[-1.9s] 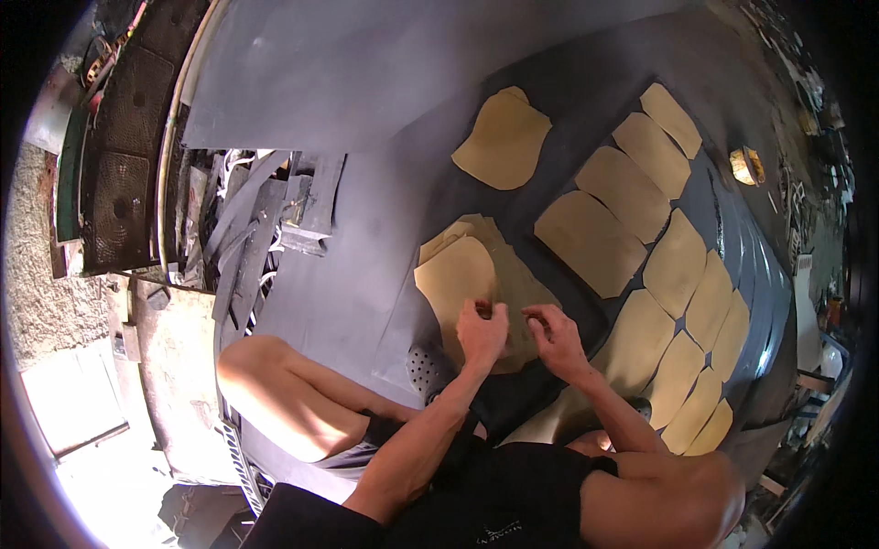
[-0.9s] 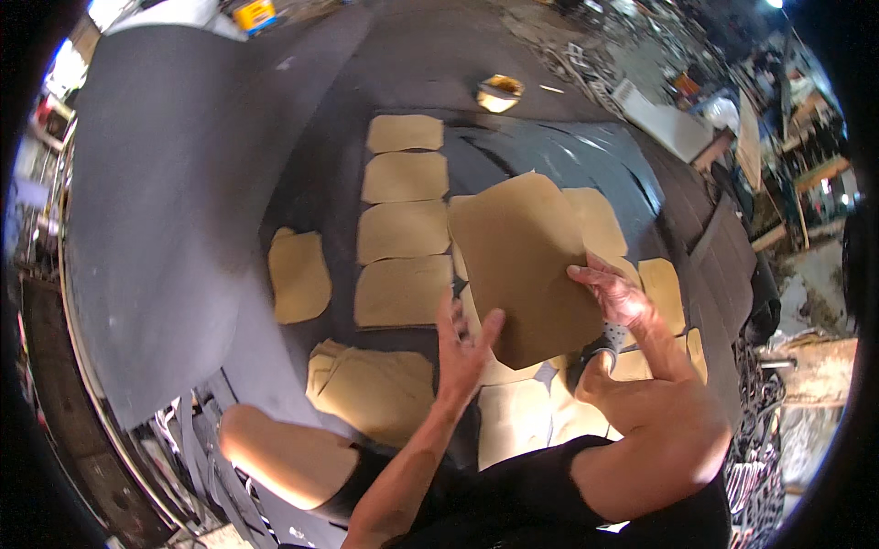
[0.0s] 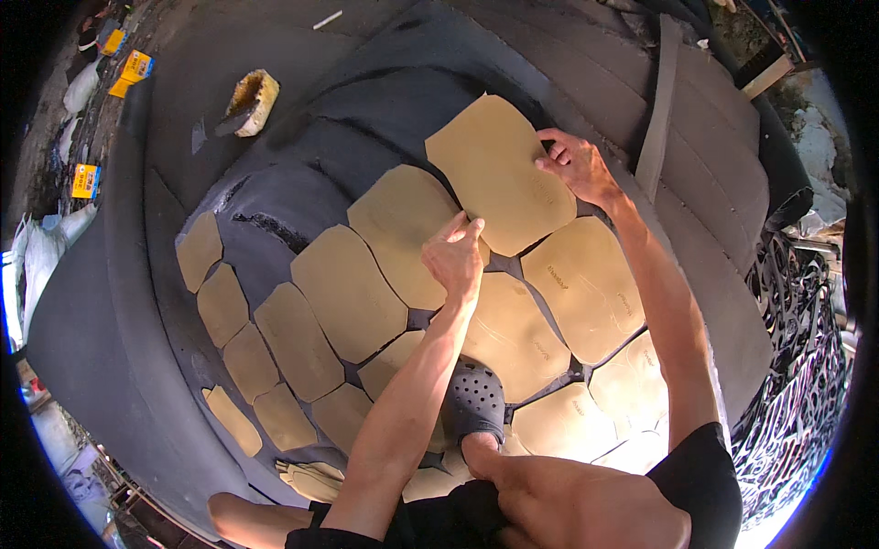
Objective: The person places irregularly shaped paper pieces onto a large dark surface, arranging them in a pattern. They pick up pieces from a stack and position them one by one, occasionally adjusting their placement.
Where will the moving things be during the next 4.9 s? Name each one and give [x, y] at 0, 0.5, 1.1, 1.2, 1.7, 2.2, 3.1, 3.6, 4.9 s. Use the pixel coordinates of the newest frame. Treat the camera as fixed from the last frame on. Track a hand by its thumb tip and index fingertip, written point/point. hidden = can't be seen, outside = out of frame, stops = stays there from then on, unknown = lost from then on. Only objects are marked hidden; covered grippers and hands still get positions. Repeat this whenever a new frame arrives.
tan paper piece: [499, 172] [498, 178] [490, 188] stops
stack of tan paper pieces: [310, 479] [310, 479] [310, 479] [310, 479] [310, 479] [310, 479] [310, 479] [325, 484] [308, 524]
left hand: [479, 220]/[460, 215] [483, 224]/[454, 210] [350, 367]/[336, 355] [309, 424]/[298, 427] [325, 477]/[345, 489] [335, 481]/[352, 498] [319, 466]/[295, 464] [322, 473]/[296, 467] [321, 529]/[308, 516]
right hand: [541, 164]/[536, 139] [538, 169]/[539, 136] [484, 161]/[487, 125] [471, 150]/[478, 115] [436, 250]/[440, 217] [402, 358]/[396, 344] [420, 342]/[416, 340] stops

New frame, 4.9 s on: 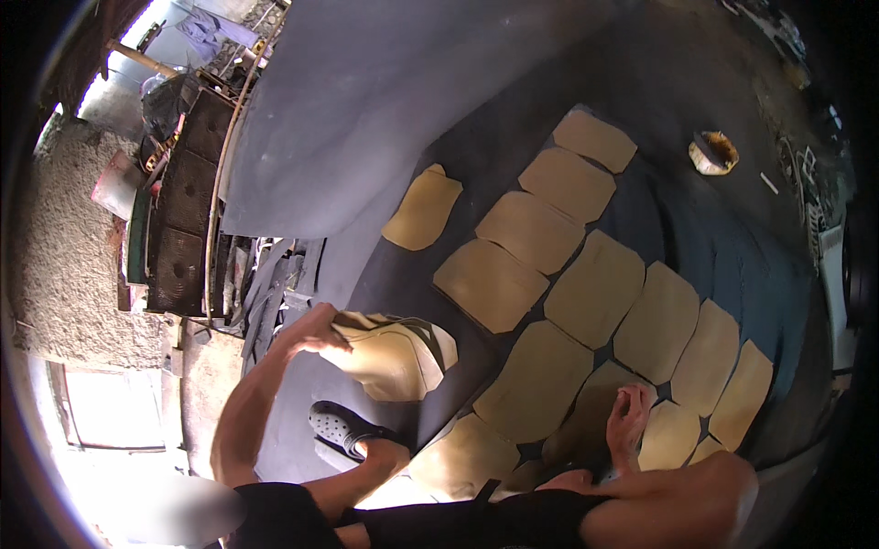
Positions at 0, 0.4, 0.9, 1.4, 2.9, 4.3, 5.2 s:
stack of tan paper pieces: [391, 357] [404, 447] [454, 196] [529, 172] [548, 152] stops
tan paper piece: hidden hidden hidden hidden [577, 200] [635, 227] [633, 223]
left hand: [348, 353]/[352, 330] [289, 419]/[303, 373] [376, 174]/[394, 151] [537, 143]/[526, 113] [544, 200]/[552, 193] [604, 222]/[597, 218] [609, 230]/[614, 216]
right hand: [624, 395]/[623, 391] [622, 396]/[623, 390] [651, 412]/[654, 403] [692, 439]/[698, 429] [598, 260]/[597, 259] [665, 230]/[668, 225] [644, 232]/[661, 208]

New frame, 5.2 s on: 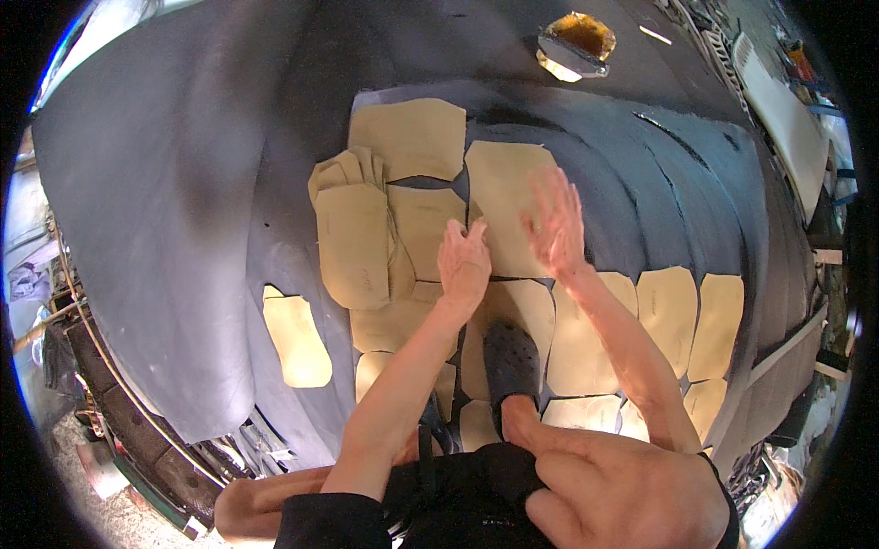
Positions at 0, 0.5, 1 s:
tan paper piece with white back: [353, 246] [353, 246] [434, 234]
left hand: [484, 244]/[481, 221] [357, 276]/[324, 279] [420, 302]/[424, 278]
right hand: [529, 214]/[537, 173] [495, 193]/[503, 156] [489, 270]/[467, 235]

